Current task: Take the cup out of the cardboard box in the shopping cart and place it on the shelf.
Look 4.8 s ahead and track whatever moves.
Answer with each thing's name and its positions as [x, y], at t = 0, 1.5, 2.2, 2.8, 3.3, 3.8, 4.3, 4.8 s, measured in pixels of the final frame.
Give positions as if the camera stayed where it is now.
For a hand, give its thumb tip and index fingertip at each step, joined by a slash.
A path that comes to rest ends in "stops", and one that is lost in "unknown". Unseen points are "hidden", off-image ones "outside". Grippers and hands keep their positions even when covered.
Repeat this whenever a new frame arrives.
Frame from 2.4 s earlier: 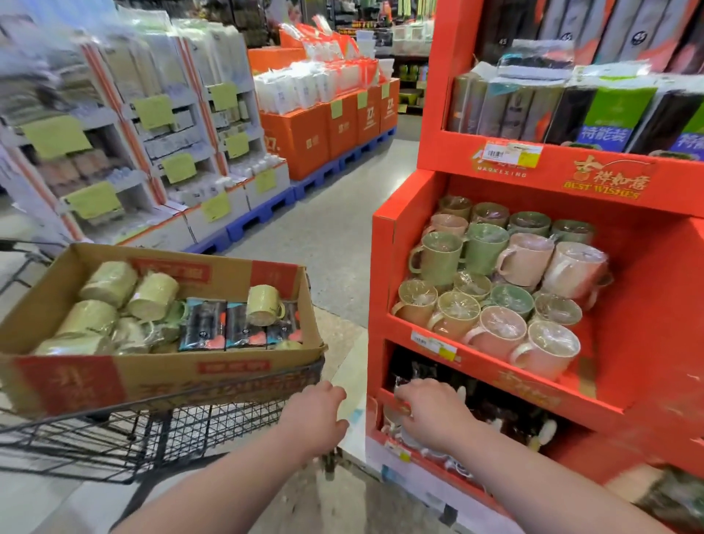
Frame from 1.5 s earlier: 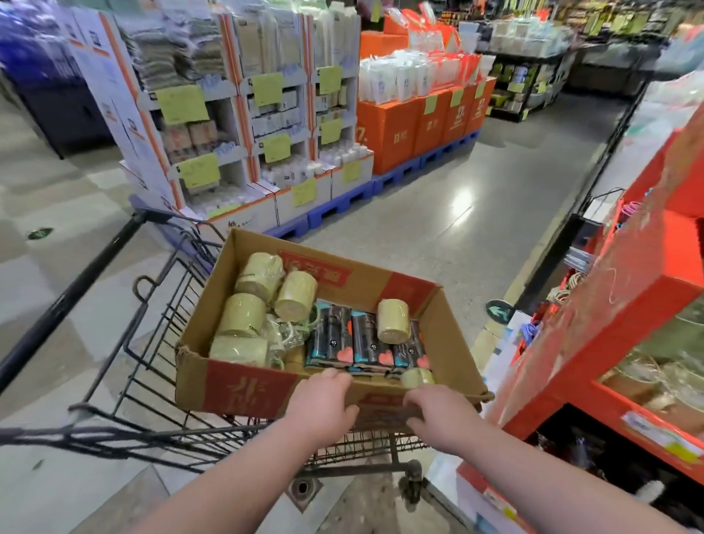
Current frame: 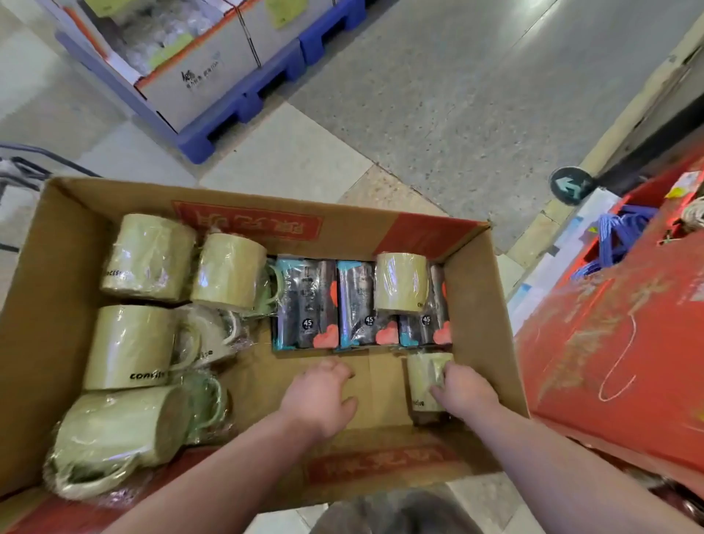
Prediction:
wrapped yellow-green mug: [427, 381] [321, 372] [317, 374] [308, 382] [302, 453] outside outside outside
wrapped yellow-green mug: [401, 282] [401, 282] [374, 286] [376, 335] [416, 436] outside outside outside
left hand: [358, 390]/[355, 361] [303, 369]/[299, 367] [299, 374]/[295, 372] [283, 387]/[274, 394] [256, 466]/[250, 473] outside outside outside
right hand: [432, 383]/[444, 380] [435, 283]/[438, 276] [397, 290]/[411, 290] [396, 340]/[402, 332] [448, 451]/[459, 448] outside outside outside

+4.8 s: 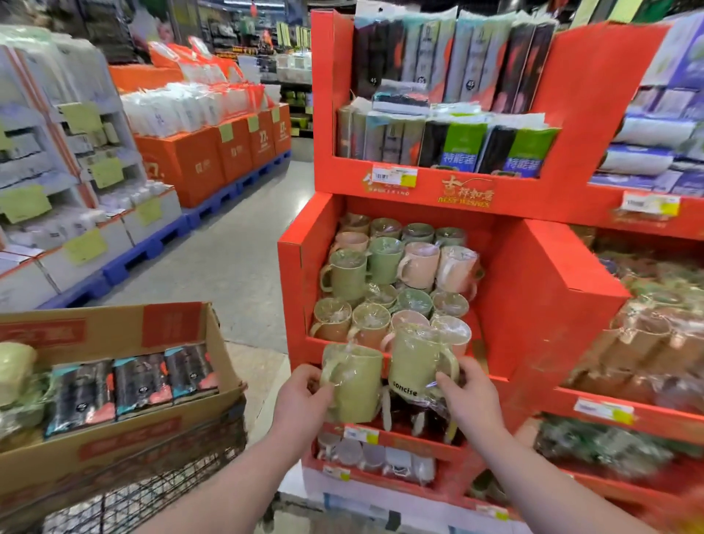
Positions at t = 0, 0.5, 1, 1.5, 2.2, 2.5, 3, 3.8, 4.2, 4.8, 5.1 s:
wrapped yellow-green mug: [352, 382] [357, 340] [342, 305] [342, 300] [337, 295] [339, 296] [380, 290] [425, 288] [418, 290] [419, 287] [423, 285]
wrapped yellow-green mug: [418, 362] [422, 328] [396, 282] [386, 271] [388, 273] [383, 273] [388, 260] [389, 269] [385, 278] stops
left hand: [326, 385]/[327, 384] [334, 340]/[334, 341] [321, 305]/[321, 305] [323, 303]/[320, 299] [323, 300]/[322, 298] [323, 300]/[322, 300] [353, 285]/[353, 284] [394, 275]/[393, 255] [383, 276]/[388, 261] [384, 278]/[387, 262] [378, 289]/[376, 284]
right hand: [438, 373]/[441, 368] [438, 339]/[443, 335] [404, 297]/[408, 296] [377, 287]/[390, 292] [391, 281]/[395, 277] [383, 280]/[385, 276] [410, 263]/[406, 263] [430, 293]/[433, 257] [422, 293]/[425, 259] [423, 291]/[431, 260] [416, 293]/[417, 280]

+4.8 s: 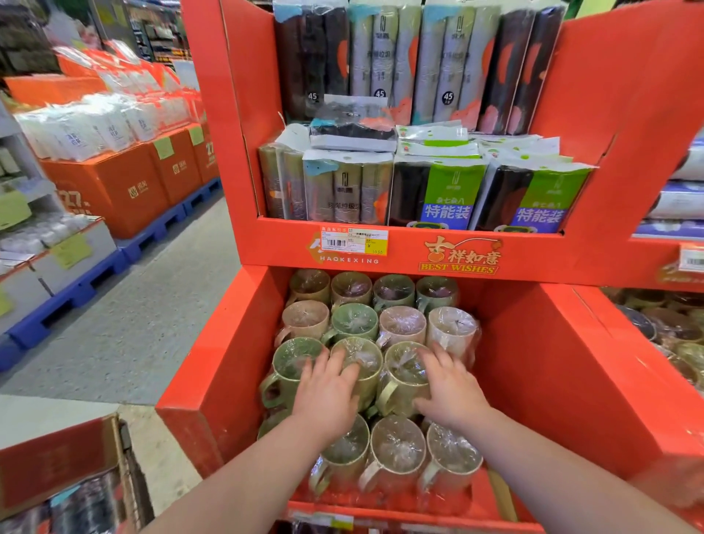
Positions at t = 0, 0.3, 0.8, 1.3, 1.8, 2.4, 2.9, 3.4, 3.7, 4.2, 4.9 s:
left hand: [354, 387]/[357, 355] [346, 417]/[343, 400] [316, 501]/[316, 469] outside outside outside outside outside outside outside outside
right hand: [412, 397]/[417, 343] [404, 413]/[402, 383] [369, 501]/[372, 464] outside outside outside outside outside outside outside outside

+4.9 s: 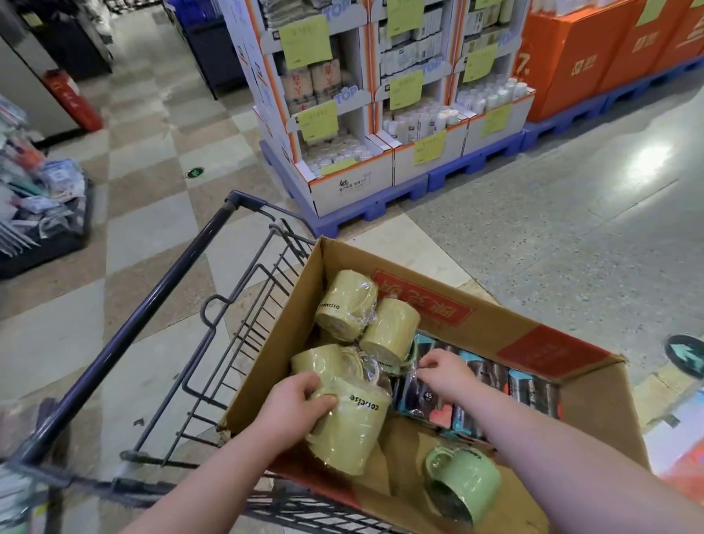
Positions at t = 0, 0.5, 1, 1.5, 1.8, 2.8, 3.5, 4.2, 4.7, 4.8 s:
wrapped yellow-green mug: [350, 424] [382, 442] [406, 459] [420, 457] [425, 456] [440, 476] outside hidden hidden hidden
wrapped mint-green mug: [463, 482] [463, 482] [534, 483] [553, 501] [541, 480] outside hidden hidden hidden hidden
left hand: [334, 393]/[325, 392] [370, 407]/[361, 404] [401, 422]/[392, 422] [417, 425]/[411, 423] [421, 428]/[415, 427] [420, 468]/[405, 474] outside unknown
right hand: [419, 369]/[417, 367] [474, 455]/[462, 453] [514, 494]/[491, 461] [530, 506]/[509, 470] [531, 481]/[526, 466] outside outside unknown

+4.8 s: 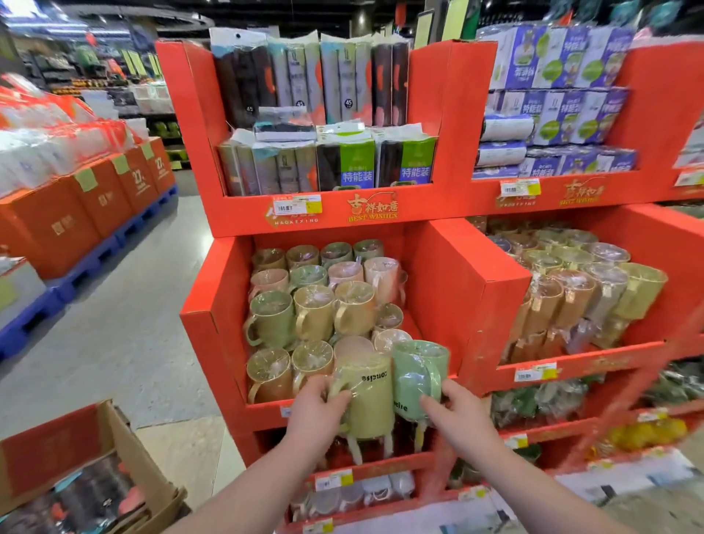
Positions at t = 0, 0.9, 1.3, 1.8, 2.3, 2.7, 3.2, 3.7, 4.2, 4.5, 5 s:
wrapped yellow-green mug: [364, 394] [314, 318] [316, 315] [318, 311] [306, 319] [294, 331] [286, 331] [300, 325] [293, 333] [283, 337] [273, 340]
wrapped mint-green mug: [419, 379] [399, 294] [398, 298] stops
left hand: [344, 387]/[343, 389] [297, 320]/[294, 324] [299, 316]/[298, 322] [301, 311]/[299, 316] [286, 319]/[287, 322] [273, 335]/[275, 335] [264, 336]/[266, 337] [269, 312]/[254, 312] [273, 327]/[239, 329] [273, 340]/[236, 334] [280, 353]/[254, 325]
right hand: [421, 398]/[422, 403] [393, 313]/[404, 322] [388, 327]/[390, 334] [388, 316]/[396, 281] [382, 309]/[396, 285] [354, 299]/[343, 276] [293, 354]/[276, 292] [305, 314]/[293, 296] [294, 346]/[291, 298] [289, 350]/[280, 300] [282, 348]/[266, 306]

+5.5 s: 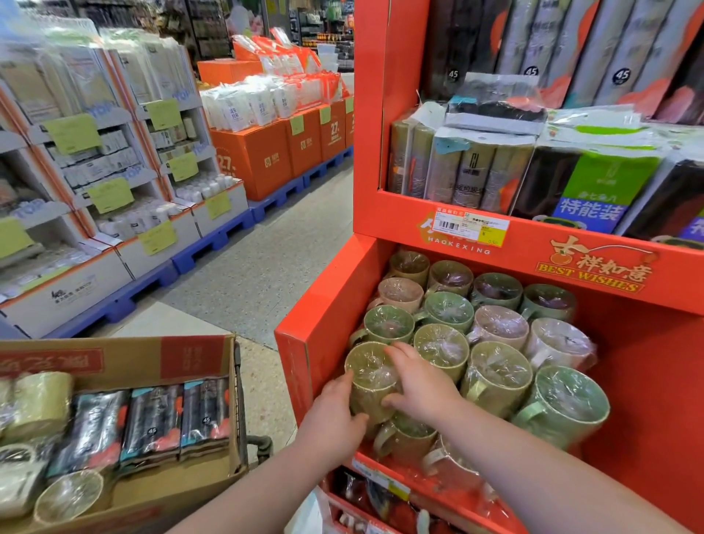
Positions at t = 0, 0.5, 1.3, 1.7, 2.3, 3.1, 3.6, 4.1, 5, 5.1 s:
wrapped yellow-green mug: hidden hidden outside outside outside outside outside outside [149, 430] [149, 429]
left hand: [365, 409]/[352, 359] [366, 416]/[354, 355] [301, 501]/[290, 457] outside/[157, 515] outside outside outside outside [89, 480]/[115, 460] [87, 486]/[109, 466]
right hand: [380, 397]/[382, 337] [402, 406]/[403, 352] [354, 491]/[338, 452] outside/[218, 497] outside outside/[7, 411] outside/[15, 387] [17, 375]/[17, 381] [174, 434]/[166, 436] [172, 433]/[164, 436]

